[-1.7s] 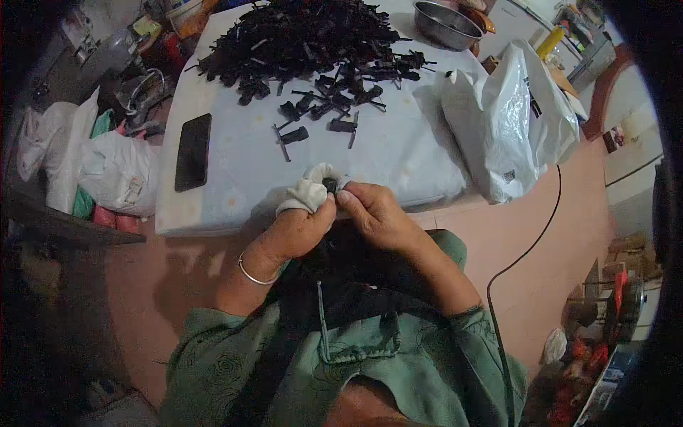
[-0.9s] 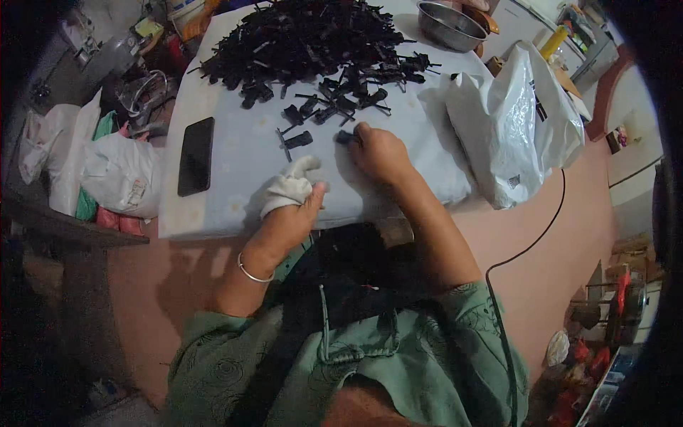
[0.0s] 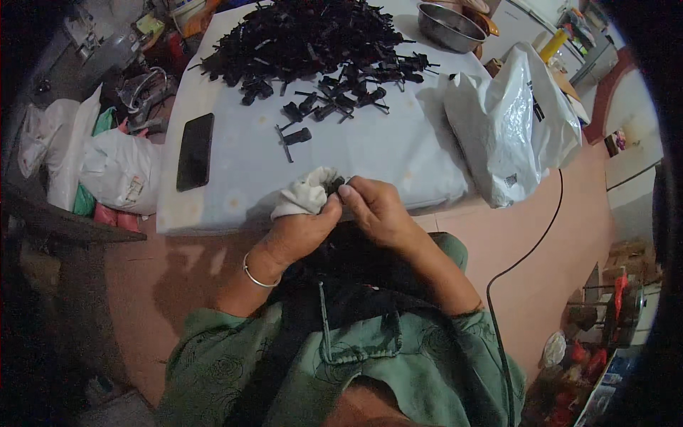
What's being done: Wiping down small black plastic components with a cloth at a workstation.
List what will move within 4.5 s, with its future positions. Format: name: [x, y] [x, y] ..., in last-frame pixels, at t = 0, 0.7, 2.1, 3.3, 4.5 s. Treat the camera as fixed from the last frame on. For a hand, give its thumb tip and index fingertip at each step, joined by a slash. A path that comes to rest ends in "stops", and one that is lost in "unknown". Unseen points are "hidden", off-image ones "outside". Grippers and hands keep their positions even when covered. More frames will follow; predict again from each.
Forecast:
white cloth: [304, 194] [292, 188] [272, 144] [310, 189] [304, 186]
black plastic component: [335, 186] [317, 173] hidden hidden hidden
black plastic component: [297, 137] [297, 137] [302, 135] [341, 148] [341, 148]
black plastic component: [292, 111] [292, 111] [292, 111] [342, 179] [333, 176]
left hand: [338, 193]/[337, 180] [324, 185]/[320, 164] [300, 143]/[299, 128] [343, 192]/[345, 178] [339, 185]/[338, 166]
right hand: [342, 190]/[350, 200] [347, 205]/[345, 200] [352, 194]/[364, 202] [349, 177]/[356, 185] [354, 188]/[353, 189]

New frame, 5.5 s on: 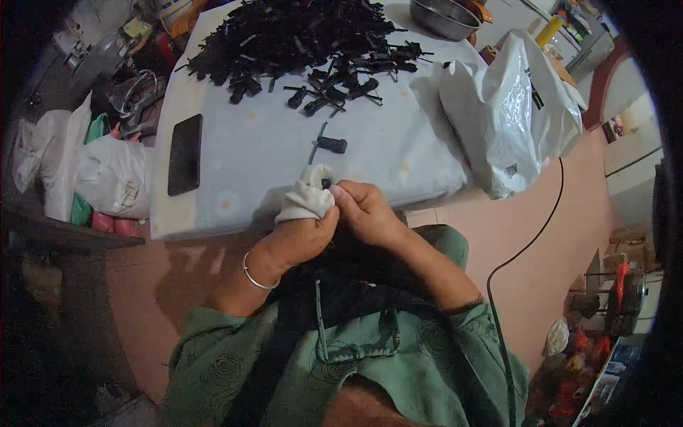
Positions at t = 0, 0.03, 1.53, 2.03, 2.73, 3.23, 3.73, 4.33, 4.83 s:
white cloth: [307, 199] [307, 198] [301, 190] [297, 184] [306, 185] [315, 199] [364, 43] [360, 68] [335, 75]
black plastic component: [332, 144] [332, 144] [334, 179] [326, 172] [329, 178] [353, 198] hidden hidden hidden
left hand: [335, 200]/[336, 184] [335, 204]/[335, 187] [338, 192]/[339, 180] [333, 184]/[329, 168] [331, 193]/[335, 176] [355, 205]/[351, 176] [391, 63]/[387, 47] [389, 94]/[373, 84] [367, 99]/[371, 94]
right hand: [331, 191]/[335, 205] [330, 192]/[335, 207] [345, 178]/[356, 186] [348, 183]/[346, 189] [342, 188]/[348, 198] [364, 191]/[374, 212] [382, 162]/[388, 171] [381, 155]/[383, 160] [398, 143]/[405, 135]

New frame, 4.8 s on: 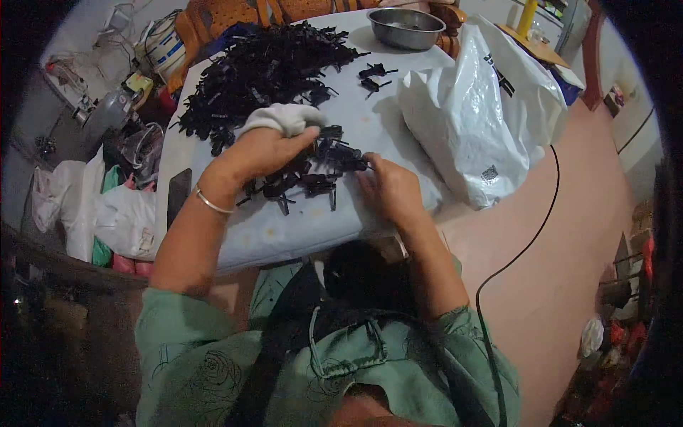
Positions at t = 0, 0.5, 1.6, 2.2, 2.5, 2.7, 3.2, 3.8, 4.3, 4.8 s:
white cloth: [282, 120] [254, 178] [271, 247] [263, 257] [266, 264] [274, 265] [260, 255] [278, 263] [291, 259] [276, 256]
black plastic component: hidden [358, 170] [293, 227] [290, 246] [297, 247] [300, 247] [280, 240] [297, 252] hidden hidden
black plastic component: hidden hidden [322, 192] [322, 192] [322, 192] [322, 192] [322, 192] [322, 192] [322, 192] [332, 231]
left hand: [315, 135]/[322, 128] [277, 180]/[285, 170] [297, 239]/[291, 223] [296, 261]/[298, 242] [293, 261]/[292, 244] [298, 260]/[296, 245] [285, 251]/[285, 228] [300, 264]/[300, 247] [318, 257]/[317, 236] [308, 254]/[314, 238]
right hand: [363, 171]/[370, 161] [361, 180]/[371, 168] [330, 247]/[325, 237] [301, 246]/[312, 249] [301, 251]/[311, 259] [304, 244]/[303, 259] [314, 263]/[315, 252] [302, 257]/[317, 265] [343, 208]/[354, 206] [359, 210]/[368, 212]

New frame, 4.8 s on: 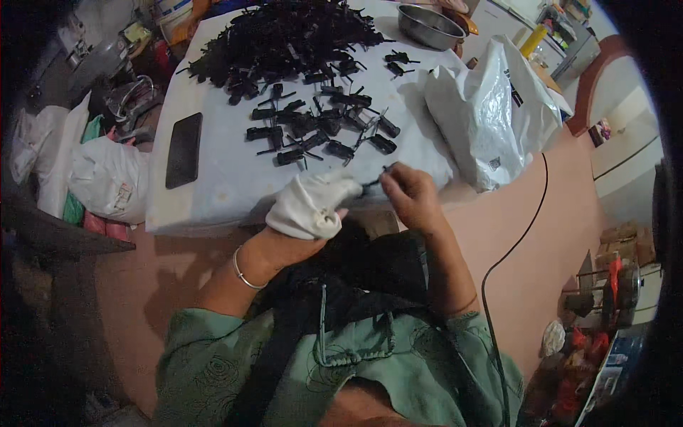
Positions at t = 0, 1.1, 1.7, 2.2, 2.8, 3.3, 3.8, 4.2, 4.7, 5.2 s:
white cloth: [307, 206] [296, 209] [293, 203] [302, 207] [306, 211] [306, 192] [302, 196] [298, 205] [290, 200] [296, 201]
black plastic component: [366, 188] [333, 201] [324, 192] [328, 199] [340, 205] hidden hidden hidden hidden hidden
black plastic component: [383, 143] [383, 143] [383, 143] [383, 143] [383, 143] [354, 189] [340, 189] [332, 196] [320, 190] [322, 188]
left hand: [343, 206]/[352, 191] [335, 213]/[336, 203] [328, 200]/[325, 185] [331, 211]/[334, 191] [338, 214]/[341, 201] [337, 195]/[346, 175] [330, 200]/[336, 183] [333, 208]/[333, 192] [327, 199]/[323, 178] [325, 203]/[331, 177]
right hand: [387, 174]/[393, 177] [346, 201]/[357, 212] [344, 206]/[344, 209] [341, 207]/[346, 212] [378, 167]/[385, 171] [366, 199]/[370, 181] [335, 226]/[342, 213] [338, 204]/[344, 211] [341, 203]/[339, 205] [349, 216]/[351, 209]

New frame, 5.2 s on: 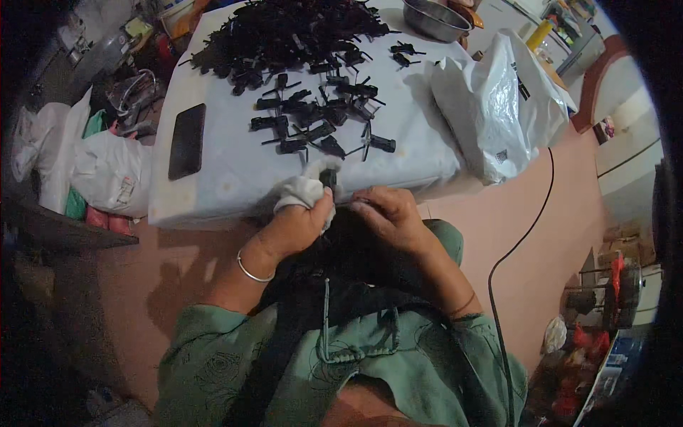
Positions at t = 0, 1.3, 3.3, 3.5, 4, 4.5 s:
white cloth: [301, 191] [300, 192] [290, 187] [303, 197] [310, 201] [313, 202]
black plastic component: [382, 143] [363, 179] [315, 175] [330, 186] [337, 192] [333, 192]
left hand: [330, 193]/[336, 167] [329, 189]/[334, 189] [319, 186]/[322, 165] [326, 197]/[331, 177] [335, 207]/[340, 181] [335, 207]/[339, 190]
right hand: [354, 206]/[357, 199] [382, 182]/[380, 162] [347, 208]/[347, 202] [344, 200]/[346, 201] [342, 200]/[345, 206] [335, 198]/[339, 211]

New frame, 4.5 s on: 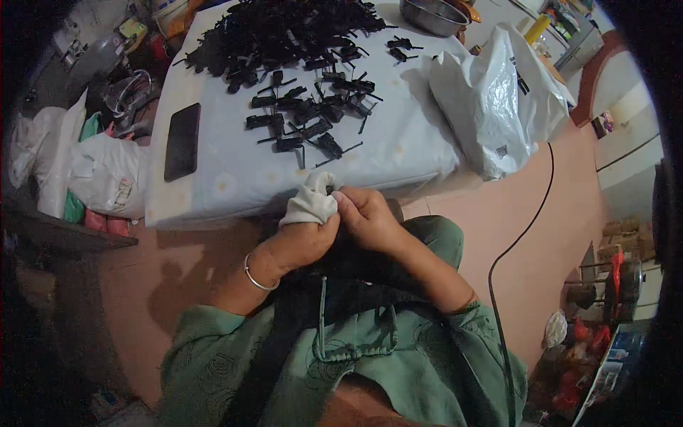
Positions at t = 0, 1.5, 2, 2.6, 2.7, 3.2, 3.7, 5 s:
white cloth: [311, 202] [300, 189] [299, 196] [294, 189] [287, 184] [303, 193] [310, 198] [292, 189]
black plastic component: [329, 146] [337, 180] [331, 184] [323, 176] [315, 174] [332, 184] [332, 186] hidden
black plastic component: [359, 109] [359, 109] [359, 109] [359, 109] [359, 109] [359, 109] [359, 109] [333, 179]
left hand: [332, 206]/[336, 189] [339, 192]/[339, 175] [333, 194]/[332, 180] [330, 187]/[326, 165] [324, 184]/[319, 164] [334, 197]/[337, 176] [336, 202]/[337, 184] [327, 182]/[324, 167]
right hand: [333, 197]/[337, 210] [341, 176]/[346, 181] [336, 185]/[338, 202] [341, 187]/[341, 195] [344, 199]/[343, 197] [338, 193]/[344, 199] [337, 188]/[340, 205] [332, 201]/[341, 194]

